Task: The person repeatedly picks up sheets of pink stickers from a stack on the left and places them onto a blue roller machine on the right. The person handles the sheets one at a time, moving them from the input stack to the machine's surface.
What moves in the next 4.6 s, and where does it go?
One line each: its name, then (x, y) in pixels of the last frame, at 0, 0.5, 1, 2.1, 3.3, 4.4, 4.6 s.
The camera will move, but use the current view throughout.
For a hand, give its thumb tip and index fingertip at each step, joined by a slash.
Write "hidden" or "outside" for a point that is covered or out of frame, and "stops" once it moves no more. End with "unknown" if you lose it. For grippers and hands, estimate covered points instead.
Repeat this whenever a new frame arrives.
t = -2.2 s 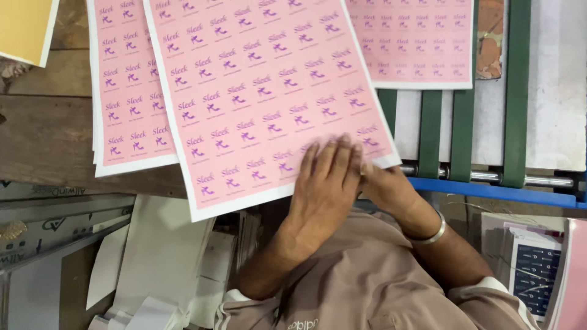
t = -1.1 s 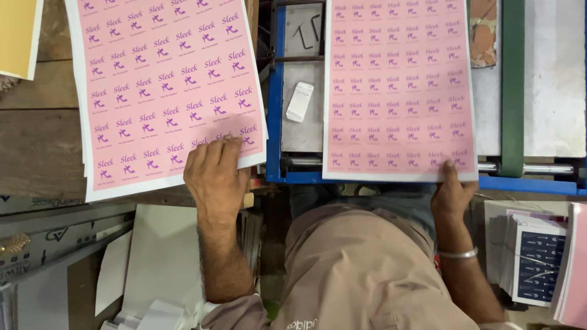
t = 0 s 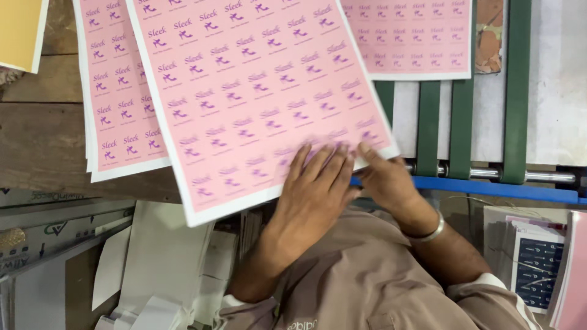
pink sticker sheet: (259, 87) (411, 69) (397, 91) (408, 33) hidden hidden hidden
pink sticker sheet: (115, 87) (115, 87) (172, 82) (256, 89) (401, 73) (418, 26) (418, 26)
pink sticker sheet: hidden hidden hidden (124, 101) (170, 78) (292, 77) (384, 58)
left hand: (354, 193)/(348, 156) (239, 142)/(236, 126) (244, 155)/(240, 132) (344, 170)/(343, 136) (243, 147)/(235, 127) (339, 183)/(323, 141) (272, 137)/(251, 106)
right hand: (365, 149)/(358, 132) (467, 134)/(477, 130) (449, 172)/(450, 167) (369, 157)/(354, 132) (451, 146)/(461, 142) (386, 132)/(386, 113) (452, 115)/(465, 99)

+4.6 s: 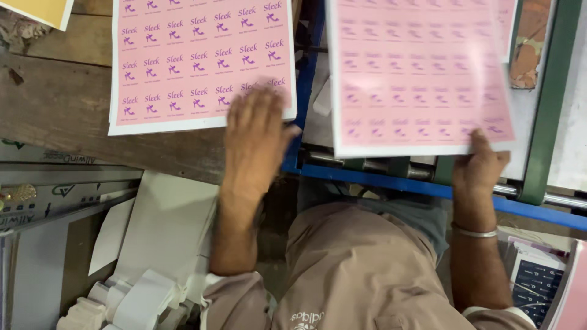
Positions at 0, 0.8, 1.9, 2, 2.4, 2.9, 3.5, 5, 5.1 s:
pink sticker sheet: (417, 64) (429, 84) (463, 36) (463, 36) (463, 36) hidden hidden hidden hidden
pink sticker sheet: (202, 50) (208, 50) (302, 71) (323, 62) (442, 83) (427, 88) (432, 46) hidden hidden
pink sticker sheet: hidden hidden (181, 52) (181, 52) (181, 52) (223, 45) (209, 62) (424, 92) (422, 84)
left hand: (297, 127)/(281, 93) (270, 137)/(274, 121) (356, 187)/(352, 152) (336, 179)/(331, 146) (265, 137)/(268, 114) (268, 151)/(267, 121) (257, 154)/(252, 121) (257, 149)/(251, 122) (260, 147)/(253, 118)
right hand: (476, 130)/(491, 116) (462, 167)/(468, 162) (403, 139)/(395, 125) (424, 138)/(420, 125) (483, 162)/(491, 152) (467, 175)/(474, 165) (466, 140)/(469, 132) (460, 173)/(465, 166) (457, 164)/(462, 159)

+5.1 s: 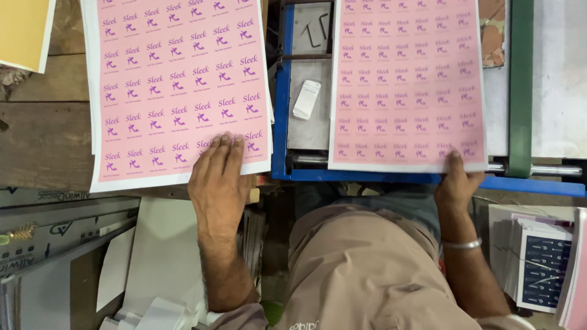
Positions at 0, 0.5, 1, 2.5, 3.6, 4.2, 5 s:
pink sticker sheet: (407, 78) (415, 43) (411, 30) hidden hidden hidden hidden
pink sticker sheet: (179, 78) (184, 73) (243, 83) (411, 56) (458, 13) hidden hidden
pink sticker sheet: hidden hidden (117, 86) (181, 80) (352, 73) (408, 85) (414, 38)
pink sticker sheet: hidden hidden hidden hidden (173, 76) (176, 78) (163, 83)
left hand: (249, 165)/(238, 138) (244, 174)/(238, 145) (310, 169)/(311, 137) (250, 166)/(245, 137) (298, 170)/(282, 139) (250, 151)/(235, 128) (200, 151)/(201, 126)
right hand: (454, 153)/(459, 147) (453, 105)/(450, 99) (367, 168)/(351, 143) (456, 114)/(465, 113) (439, 124)/(443, 109) (459, 167)/(461, 162) (427, 134)/(424, 123)

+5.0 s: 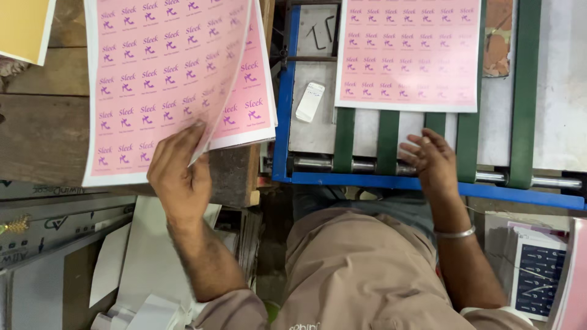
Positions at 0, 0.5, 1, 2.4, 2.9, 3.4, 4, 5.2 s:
pink sticker sheet: (167, 78) (303, 82) (422, 88) (422, 38) hidden hidden hidden hidden
pink sticker sheet: (250, 96) (250, 96) (250, 96) (270, 78) (426, 69) (406, 98) (409, 50) (342, 9)
pink sticker sheet: hidden hidden hidden (134, 74) (134, 74) (185, 72) (185, 72) (422, 72)
left hand: (200, 147)/(203, 122) (334, 185)/(319, 146) (249, 144)/(250, 128) (362, 181)/(354, 150) (252, 141)/(245, 116) (251, 158)/(246, 133) (247, 173)/(239, 141) (253, 151)/(256, 128)
right hand: (424, 139)/(422, 128) (400, 137)/(399, 120) (469, 168)/(480, 158) (369, 162)/(352, 141) (482, 138)/(492, 134) (458, 179)/(464, 169) (452, 129)/(451, 123) (468, 149)/(479, 138)

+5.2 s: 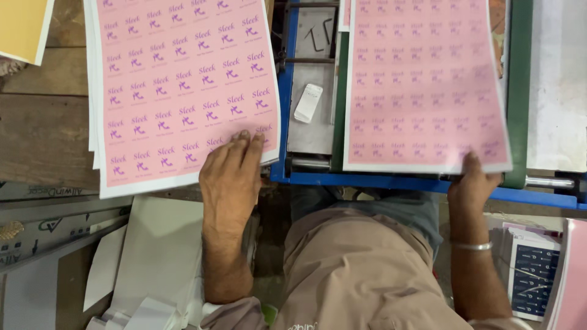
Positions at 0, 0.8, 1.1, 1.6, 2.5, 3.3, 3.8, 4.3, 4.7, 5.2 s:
pink sticker sheet: (425, 78) (415, 61) (430, 42) (430, 42) hidden hidden hidden hidden hidden hidden
pink sticker sheet: (183, 78) (193, 77) (181, 73) (311, 80) (411, 100) (420, 40) (420, 40) (420, 40) hidden hidden
pink sticker sheet: hidden hidden (260, 94) (260, 94) (188, 74) (183, 72) (276, 82) (424, 82) (408, 95) (413, 57)
pink sticker sheet: hidden hidden hidden hidden hidden (266, 122) (266, 122) (266, 122) (190, 70) (192, 68)
left hand: (256, 157)/(258, 133) (259, 174)/(251, 135) (217, 143)/(213, 122) (343, 182)/(328, 142) (252, 153)/(255, 138) (219, 154)/(219, 129) (353, 196)/(344, 158) (243, 147)/(241, 126) (247, 151)/(245, 134) (246, 161)/(243, 134)
right hand: (469, 153)/(479, 142) (445, 128)/(448, 127) (435, 140)/(436, 131) (402, 139)/(403, 121) (449, 183)/(457, 175) (433, 148)/(434, 139) (373, 149)/(366, 133) (476, 157)/(486, 150) (459, 172)/(466, 162) (459, 132)/(461, 124)

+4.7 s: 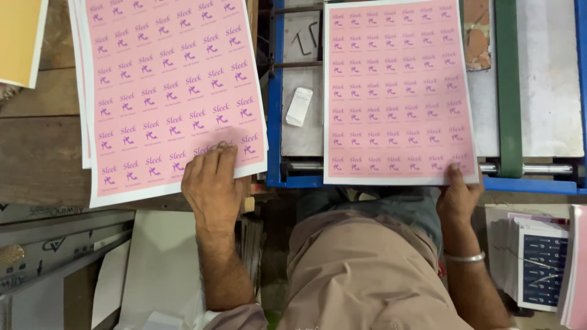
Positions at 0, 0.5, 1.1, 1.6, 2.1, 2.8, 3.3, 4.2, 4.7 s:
pink sticker sheet: (397, 92) (399, 53) (413, 33) (413, 33) (413, 33) hidden hidden hidden hidden
pink sticker sheet: (171, 87) (172, 86) (270, 86) (415, 87) (411, 90) (411, 37) (411, 37) (411, 37) hidden
pink sticker sheet: hidden hidden (133, 97) (133, 97) (176, 75) (161, 85) (272, 86) (399, 100) (398, 55)
pink sticker sheet: hidden hidden hidden hidden hidden (258, 143) (258, 143) (165, 96) (168, 94)
left hand: (236, 162)/(232, 145) (236, 171)/(231, 145) (359, 186)/(350, 153) (226, 142)/(219, 120) (226, 163)/(227, 146) (215, 170)/(215, 148) (341, 181)/(338, 156) (236, 169)/(225, 147) (239, 182)/(228, 153)
right hand: (454, 166)/(461, 155) (451, 125)/(453, 117) (357, 150)/(345, 138) (469, 156)/(480, 143) (447, 167)/(447, 164) (429, 147)/(424, 139) (355, 162)/(340, 139) (451, 181)/(454, 175) (446, 127)/(442, 122)

